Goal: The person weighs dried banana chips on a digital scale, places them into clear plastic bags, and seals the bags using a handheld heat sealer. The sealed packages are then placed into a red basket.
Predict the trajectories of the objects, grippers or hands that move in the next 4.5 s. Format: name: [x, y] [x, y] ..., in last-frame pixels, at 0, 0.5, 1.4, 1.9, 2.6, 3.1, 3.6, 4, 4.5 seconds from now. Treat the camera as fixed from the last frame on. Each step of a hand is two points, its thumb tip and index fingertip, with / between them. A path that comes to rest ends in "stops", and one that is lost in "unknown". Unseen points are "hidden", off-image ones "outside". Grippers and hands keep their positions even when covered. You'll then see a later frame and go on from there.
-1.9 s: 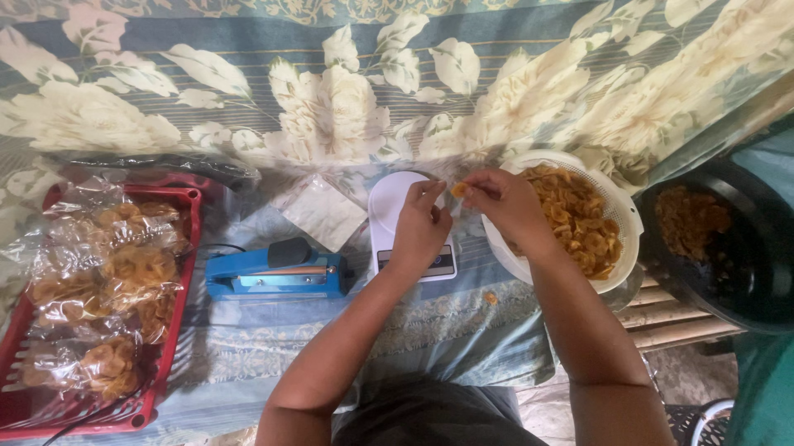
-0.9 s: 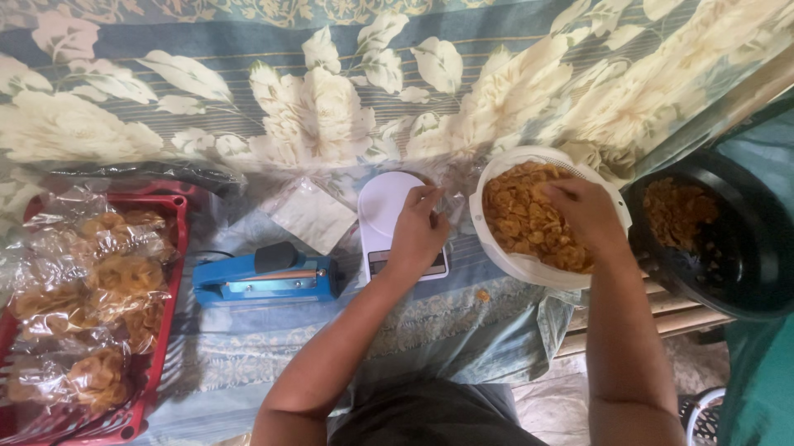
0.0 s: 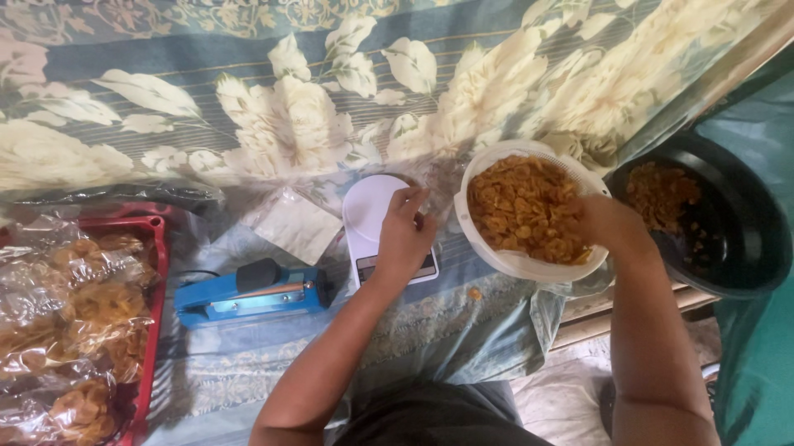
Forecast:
small clear plastic bag for banana chips: [434, 208] [437, 209] [427, 226] [431, 222] [433, 225] [433, 233] [427, 233] [427, 232] [398, 213]
golden banana chip: hidden [496, 199] [440, 191] [440, 191] [442, 196] [441, 196] [437, 197] [433, 207] hidden
left hand: [429, 216]/[428, 189] [435, 223]/[436, 195] [428, 205]/[429, 203] [428, 206]/[432, 197] [432, 208]/[432, 197] [432, 208]/[436, 207] [427, 209]/[432, 205] [424, 216]/[427, 195] [395, 206]/[394, 183]
right hand: [566, 220]/[571, 213] [500, 187]/[498, 178] [467, 172]/[465, 163] [460, 188]/[455, 181] [467, 193]/[456, 177] [458, 197]/[460, 187] [490, 186]/[490, 171] [443, 203]/[441, 189] [531, 207]/[537, 205]

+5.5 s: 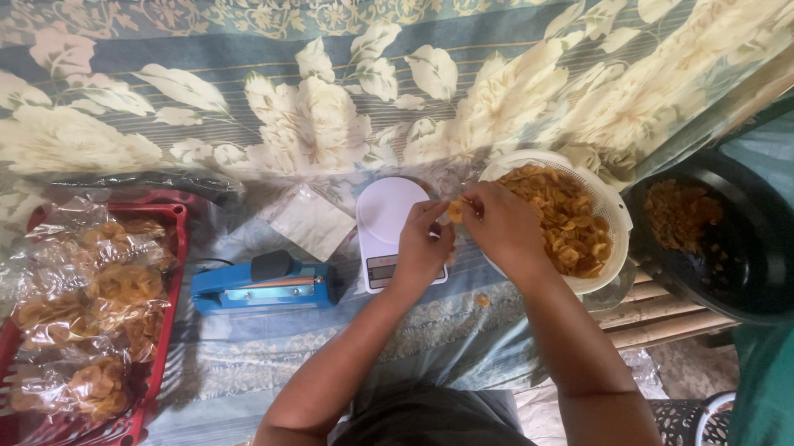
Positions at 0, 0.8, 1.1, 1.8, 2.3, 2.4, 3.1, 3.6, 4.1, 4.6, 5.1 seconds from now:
small clear plastic bag for banana chips: [452, 229] [442, 220] [438, 218] [449, 224] [446, 223] [442, 218] [449, 222] [450, 222] [432, 206] [454, 222] [456, 217]
left hand: [450, 226]/[450, 202] [441, 221]/[440, 194] [439, 217]/[436, 193] [450, 229]/[447, 201] [446, 220]/[442, 194] [440, 219]/[438, 191] [449, 227]/[445, 201] [451, 227]/[450, 197] [431, 207]/[427, 182] [449, 225]/[447, 198] [451, 221]/[449, 194]
right hand: [465, 206]/[472, 200] [493, 191]/[497, 183] [562, 245]/[571, 234] [520, 211]/[509, 198] [497, 208]/[493, 194] [543, 206]/[543, 194] [558, 235]/[562, 226] [459, 212]/[456, 199] [555, 230]/[559, 223] [526, 207]/[531, 201] [547, 222]/[553, 215]

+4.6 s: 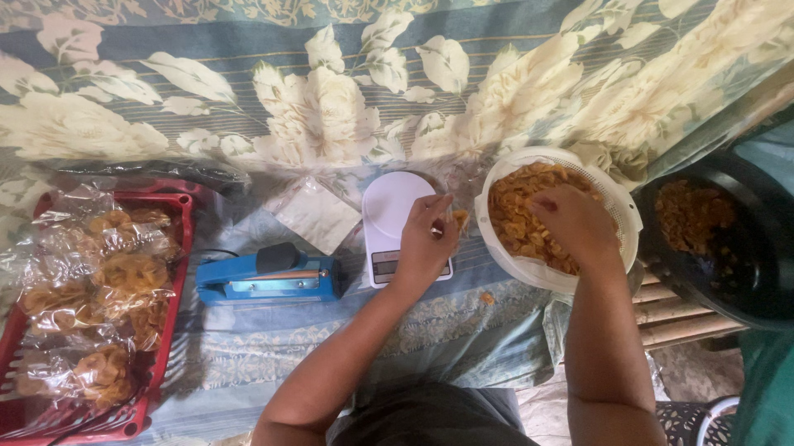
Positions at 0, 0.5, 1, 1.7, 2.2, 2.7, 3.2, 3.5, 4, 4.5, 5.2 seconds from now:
small clear plastic bag for banana chips: [457, 221] [459, 215] [464, 211] [460, 216] [467, 212] [459, 219] [440, 226] [432, 206] [400, 198] [399, 200] [407, 202]
left hand: [452, 223]/[451, 195] [453, 219]/[453, 192] [460, 221]/[460, 190] [457, 225]/[457, 197] [463, 224]/[462, 194] [442, 221]/[449, 200] [431, 216]/[437, 198] [426, 205]/[426, 182] [392, 252]/[395, 222] [382, 228]/[396, 208] [395, 205]/[396, 196]
right hand: [531, 206]/[536, 200] [552, 221]/[558, 214] [489, 195]/[493, 182] [516, 237]/[518, 226] [481, 209]/[479, 202] [475, 218]/[477, 223] [455, 227]/[456, 230] [446, 187]/[459, 200] [413, 223]/[412, 216] [537, 191]/[532, 178] [555, 231]/[556, 220]

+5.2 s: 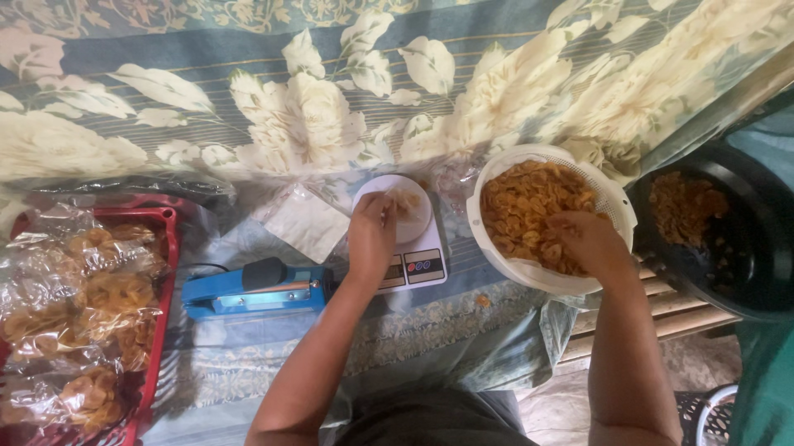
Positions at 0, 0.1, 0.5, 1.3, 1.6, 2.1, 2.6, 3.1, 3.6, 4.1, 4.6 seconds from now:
small clear plastic bag for banana chips: [403, 204] [406, 204] [434, 213] [429, 203] [442, 217] [456, 225] [450, 217] [456, 220] [440, 212] [426, 213] [389, 200]
left hand: [391, 208]/[392, 198] [397, 203]/[400, 188] [425, 213]/[437, 196] [421, 205]/[430, 185] [437, 220]/[444, 202] [452, 224]/[456, 202] [444, 218]/[449, 200] [450, 215]/[456, 195] [435, 210]/[438, 189] [416, 214]/[422, 193] [371, 207]/[380, 189]
right hand: [553, 230]/[554, 219] [547, 215]/[550, 206] [532, 192]/[530, 181] [554, 228]/[564, 220] [541, 203]/[543, 196] [550, 188]/[549, 177] [563, 204]/[563, 196] [513, 196]/[508, 183] [560, 201]/[561, 195] [439, 210]/[434, 194] [409, 193]/[408, 183]

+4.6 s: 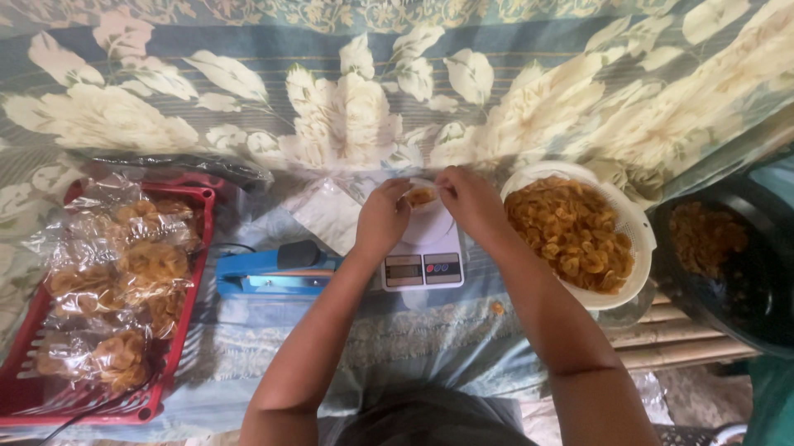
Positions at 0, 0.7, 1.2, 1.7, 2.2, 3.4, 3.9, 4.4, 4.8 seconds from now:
small clear plastic bag for banana chips: [421, 197] [423, 207] [423, 202] [433, 204] [443, 211] [435, 196] [423, 196] stops
round banana chip: hidden hidden hidden hidden hidden hidden hidden [561, 206] [496, 244]
left hand: [402, 202]/[412, 186] [406, 220]/[419, 217] [415, 230]/[430, 212] [429, 213]/[436, 199] [438, 209]/[444, 185] [442, 206]/[448, 195] [518, 221]/[518, 212] [525, 227]/[525, 220] [480, 239]/[478, 230]
right hand: [440, 192]/[440, 182] [589, 182]/[587, 173] [563, 225]/[563, 215] [567, 229]/[572, 225] [476, 201]/[481, 195] [585, 254]/[589, 231] [537, 226]/[538, 203] [572, 213]/[570, 204] [505, 246]/[500, 234]

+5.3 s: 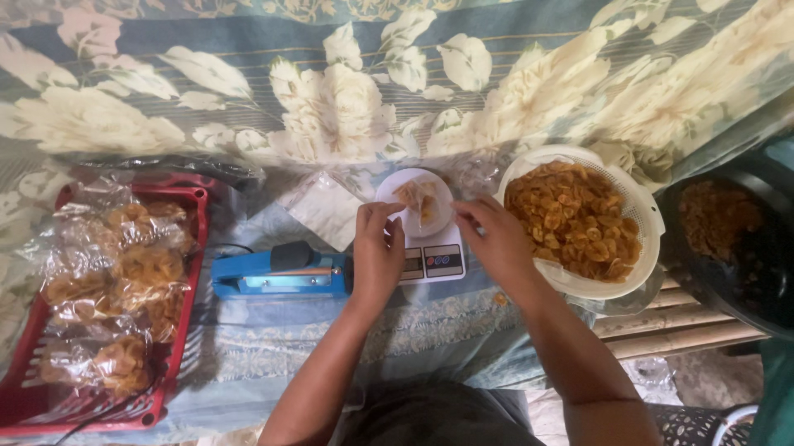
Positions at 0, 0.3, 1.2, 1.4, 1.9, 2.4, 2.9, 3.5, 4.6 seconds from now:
small clear plastic bag for banana chips: [416, 198] [416, 198] [416, 198] [416, 198] [416, 198] [416, 198] [416, 198] [416, 198] [443, 204]
left hand: [398, 224]/[403, 207] [402, 223]/[417, 206] [418, 239]/[433, 211] [409, 233]/[421, 207] [408, 232]/[417, 209] [402, 232]/[414, 207] [396, 234]/[408, 214] [399, 234]/[414, 215] [408, 214]/[411, 203]
right hand: [455, 219]/[456, 207] [536, 198]/[535, 183] [555, 219]/[553, 213] [562, 208]/[562, 201] [558, 216]/[558, 206] [517, 232]/[508, 226] [464, 216]/[461, 207] [557, 189]/[565, 180] [463, 202]/[463, 200]

